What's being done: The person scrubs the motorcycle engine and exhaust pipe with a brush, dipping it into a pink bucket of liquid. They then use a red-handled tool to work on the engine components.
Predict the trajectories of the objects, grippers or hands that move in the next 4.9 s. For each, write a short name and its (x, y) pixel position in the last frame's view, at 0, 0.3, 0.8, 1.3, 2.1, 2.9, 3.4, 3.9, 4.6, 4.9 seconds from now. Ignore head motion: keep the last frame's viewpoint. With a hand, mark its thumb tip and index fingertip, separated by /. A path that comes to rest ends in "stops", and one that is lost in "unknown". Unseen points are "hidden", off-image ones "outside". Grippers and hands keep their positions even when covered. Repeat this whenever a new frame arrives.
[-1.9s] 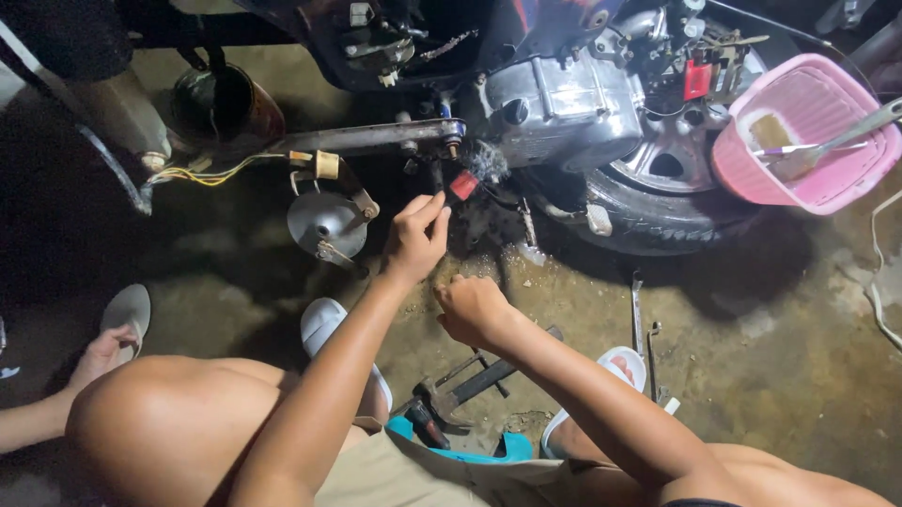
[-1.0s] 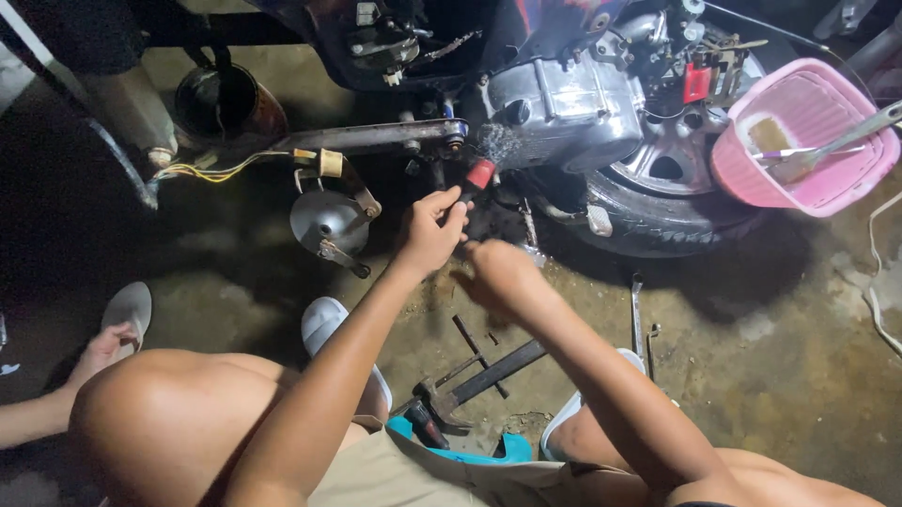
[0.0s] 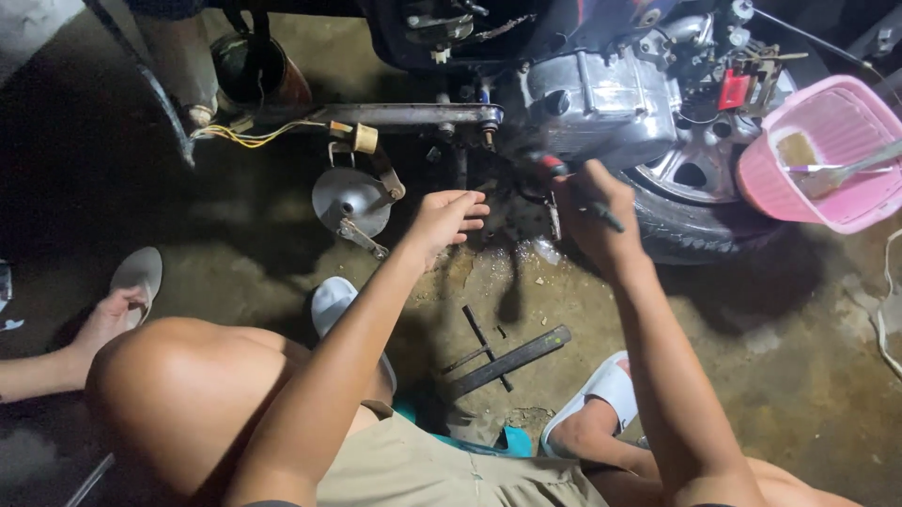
black brush with red collar: (568, 179) (562, 179) (574, 176) (574, 176) (614, 158) (688, 150) outside (886, 158) (872, 136) (893, 33)
left hand: (475, 191)/(483, 192) (470, 188)/(478, 187) (478, 189)/(485, 186) (480, 186)/(484, 182) (469, 184)/(474, 180) (486, 173)/(494, 166) (560, 111)/(568, 92) (578, 103)/(583, 90) (589, 87)/(595, 69) (587, 96)/(595, 81)
right hand: (563, 183)/(572, 192) (561, 185)/(573, 189) (569, 190)/(578, 189) (567, 184)/(574, 185) (608, 163)/(608, 168) (698, 148)/(680, 167) outside outside (860, 118)/(865, 125) outside/(900, 28)

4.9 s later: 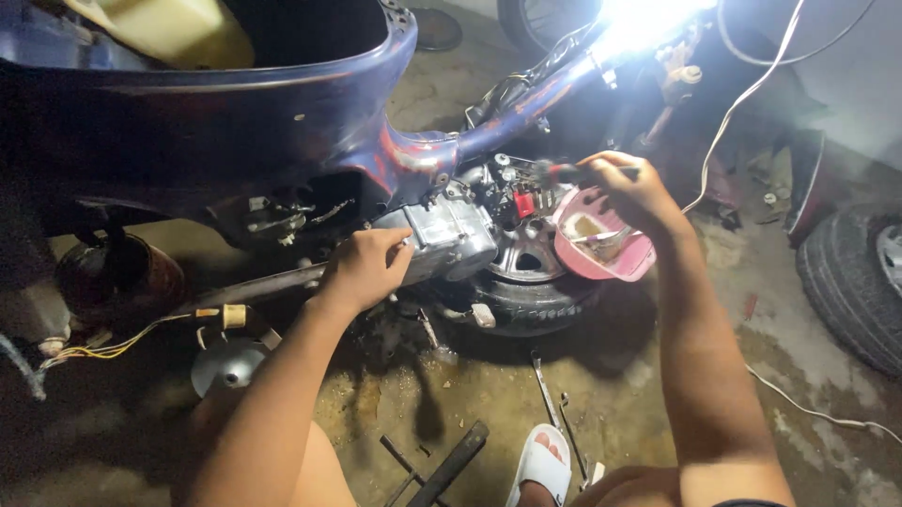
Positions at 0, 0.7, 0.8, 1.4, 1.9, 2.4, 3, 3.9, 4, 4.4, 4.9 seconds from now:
black brush with red collar: (575, 170) (497, 187) (489, 185) (504, 173) (502, 165) (496, 178) (488, 183) (487, 175) stops
left hand: (408, 245)/(412, 232) (415, 264)/(421, 252) (405, 265)/(412, 253) (383, 265)/(387, 247) (363, 271)/(370, 255) (379, 268)/(385, 252) (369, 271)/(377, 255) (362, 273)/(372, 257) (363, 273)/(372, 258) (365, 272)/(373, 256) (376, 271)/(384, 256)
right hand: (594, 165)/(579, 166) (503, 201)/(496, 185) (499, 200)/(492, 188) (540, 155)/(526, 179) (557, 150)/(557, 150) (536, 195)/(544, 164) (516, 198)/(525, 192) (518, 169)/(520, 180) (525, 167)/(529, 184) (531, 174)/(532, 183) (526, 176)/(531, 189)

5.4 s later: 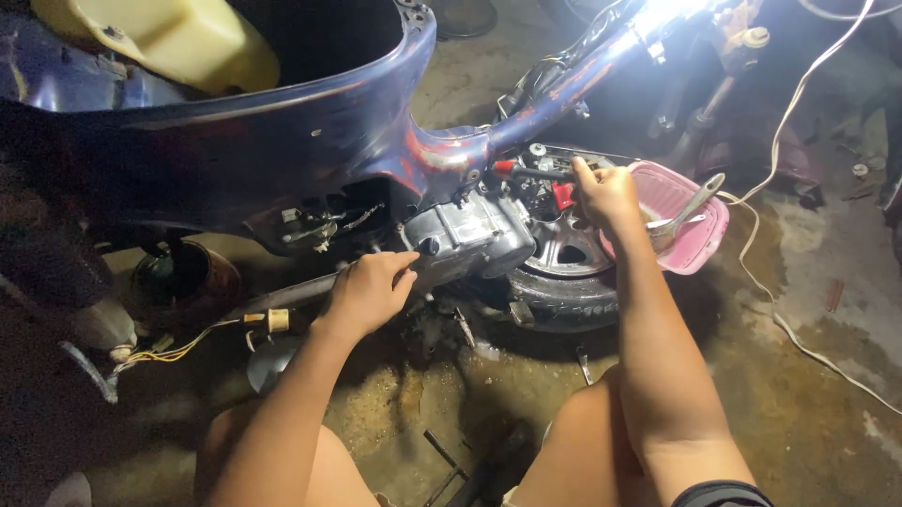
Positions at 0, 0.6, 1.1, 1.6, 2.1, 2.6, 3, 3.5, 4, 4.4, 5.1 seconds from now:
black brush with red collar: (524, 170) (520, 212) (499, 197) (502, 191) (502, 196) (494, 218) (478, 234) (461, 237) (489, 221) (484, 219) (498, 215)
left hand: (407, 271)/(415, 255) (420, 269)/(427, 253) (427, 275)/(434, 259) (416, 275)/(422, 257) (416, 274)/(423, 258) (422, 272)/(428, 256) (420, 269)/(427, 251) (426, 275)/(432, 257) (412, 286)/(418, 267) stops
right hand: (568, 169)/(568, 196) (548, 236)/(542, 217) (518, 230)/(509, 207) (527, 214)/(509, 199) (521, 217)/(509, 200) (506, 245)/(502, 236) (484, 286)/(491, 250) (479, 265)/(476, 246) (505, 254)/(500, 234) (496, 249)/(492, 233) (516, 243)/(513, 225)

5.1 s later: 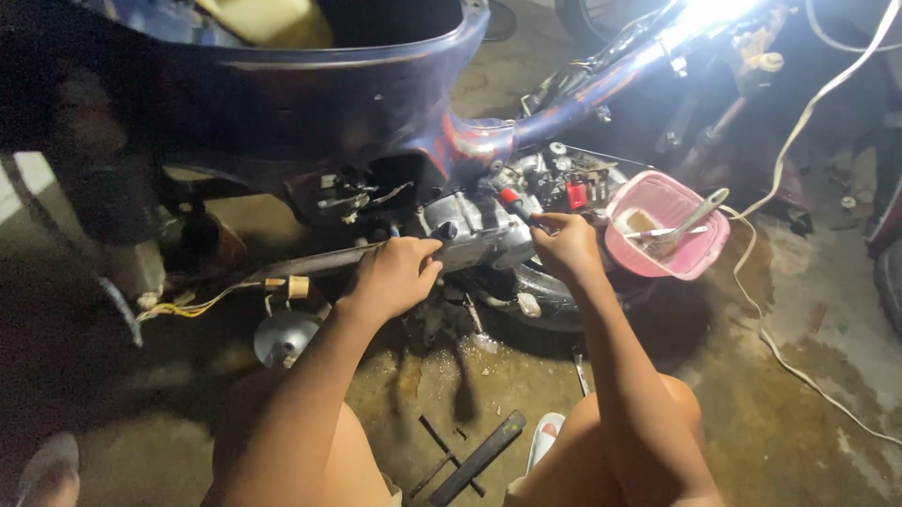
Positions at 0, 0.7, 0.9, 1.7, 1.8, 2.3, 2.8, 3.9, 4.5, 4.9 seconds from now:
black brush with red collar: (517, 207) (513, 207) (514, 208) (525, 216) (512, 208) (513, 211) (645, 213) (645, 232) (505, 222) (468, 230)
left hand: (435, 264)/(438, 248) (451, 264)/(455, 248) (454, 266)/(458, 249) (449, 263)/(455, 247) (451, 263)/(455, 247) (462, 262)/(467, 246) (444, 265)/(448, 249) (453, 250)/(456, 235) (435, 285)/(437, 265) (387, 309)/(386, 287)
right hand: (533, 234)/(531, 217) (526, 240)/(520, 222) (529, 243)/(522, 226) (531, 246)/(526, 226) (531, 239)/(523, 224) (524, 244)/(518, 225) (649, 232)/(649, 220) (654, 241)/(647, 229) (540, 255)/(531, 230) (478, 267)/(486, 258)

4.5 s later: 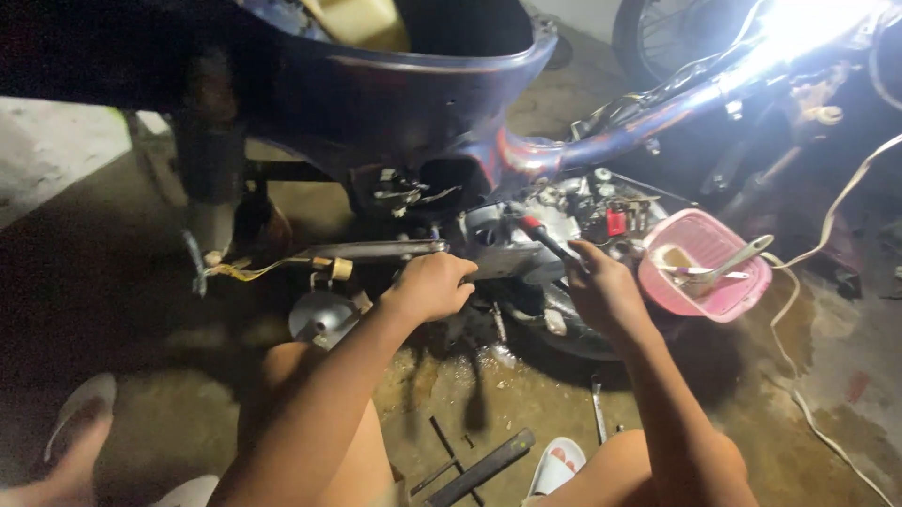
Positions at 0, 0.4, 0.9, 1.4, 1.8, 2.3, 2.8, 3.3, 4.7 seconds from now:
black brush with red collar: (544, 235) (506, 238) (459, 240) (431, 248) (421, 253) (436, 248) stops
left hand: (468, 285)/(472, 267) (420, 301)/(422, 281) (369, 298)/(373, 277) (357, 296)/(357, 276) (367, 282)/(370, 267) (360, 285)/(357, 274) (365, 283)/(367, 269) (365, 286)/(365, 277) (366, 284)/(368, 264)
right hand: (574, 271)/(568, 246) (510, 275)/(519, 268) (461, 282)/(463, 248) (447, 285)/(444, 253) (434, 289)/(433, 257) (452, 286)/(450, 255) (454, 290)/(451, 253) (457, 292)/(452, 254) (450, 289)/(445, 257)

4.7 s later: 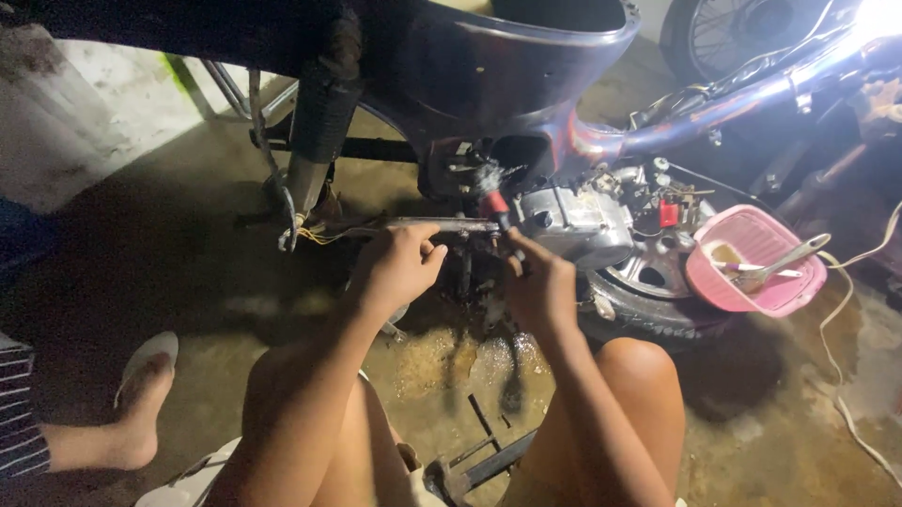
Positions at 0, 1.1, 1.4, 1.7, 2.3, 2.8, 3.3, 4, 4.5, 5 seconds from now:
black brush with red collar: (503, 218) (476, 227) (459, 222) (451, 213) (450, 198) (462, 228) (478, 224) (494, 226) (478, 245) (523, 284)
left hand: (440, 251)/(440, 233) (426, 245)/(425, 227) (410, 244)/(408, 227) (397, 243)/(391, 226) (389, 240)/(386, 223) (390, 242)/(388, 227) (405, 239)/(402, 223) (421, 242)/(419, 226) (390, 246)/(390, 230) (433, 289)/(434, 224)
right hand: (513, 264)/(510, 233) (485, 274)/(483, 245) (469, 259)/(471, 233) (453, 252)/(457, 226) (449, 248)/(456, 222) (472, 262)/(474, 239) (487, 256)/(491, 237) (494, 255)/(496, 241) (485, 282)/(484, 261) (535, 316)/(534, 294)

